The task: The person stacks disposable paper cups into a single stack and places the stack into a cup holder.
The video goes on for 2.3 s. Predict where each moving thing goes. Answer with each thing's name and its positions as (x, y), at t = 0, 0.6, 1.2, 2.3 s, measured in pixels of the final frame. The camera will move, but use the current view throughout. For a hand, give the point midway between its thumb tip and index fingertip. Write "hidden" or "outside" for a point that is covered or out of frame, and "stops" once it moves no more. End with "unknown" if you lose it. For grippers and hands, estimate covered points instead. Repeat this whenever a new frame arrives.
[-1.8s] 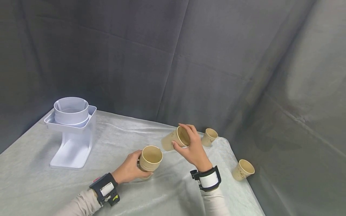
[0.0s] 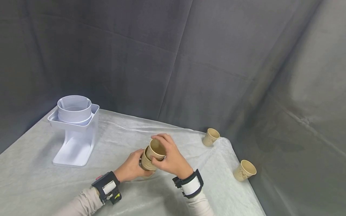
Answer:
right hand: (154, 145) (149, 149) (148, 149) (189, 143)

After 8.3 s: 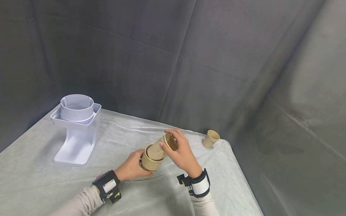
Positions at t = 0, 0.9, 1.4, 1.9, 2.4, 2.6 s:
brown paper cup: (162, 148) (153, 153) (150, 154) (150, 154) hidden hidden
right hand: (164, 136) (149, 145) (148, 146) (148, 146) (160, 143) (173, 139)

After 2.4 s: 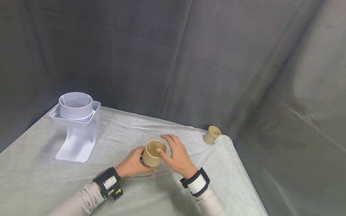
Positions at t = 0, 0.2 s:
right hand: (161, 141) (174, 136)

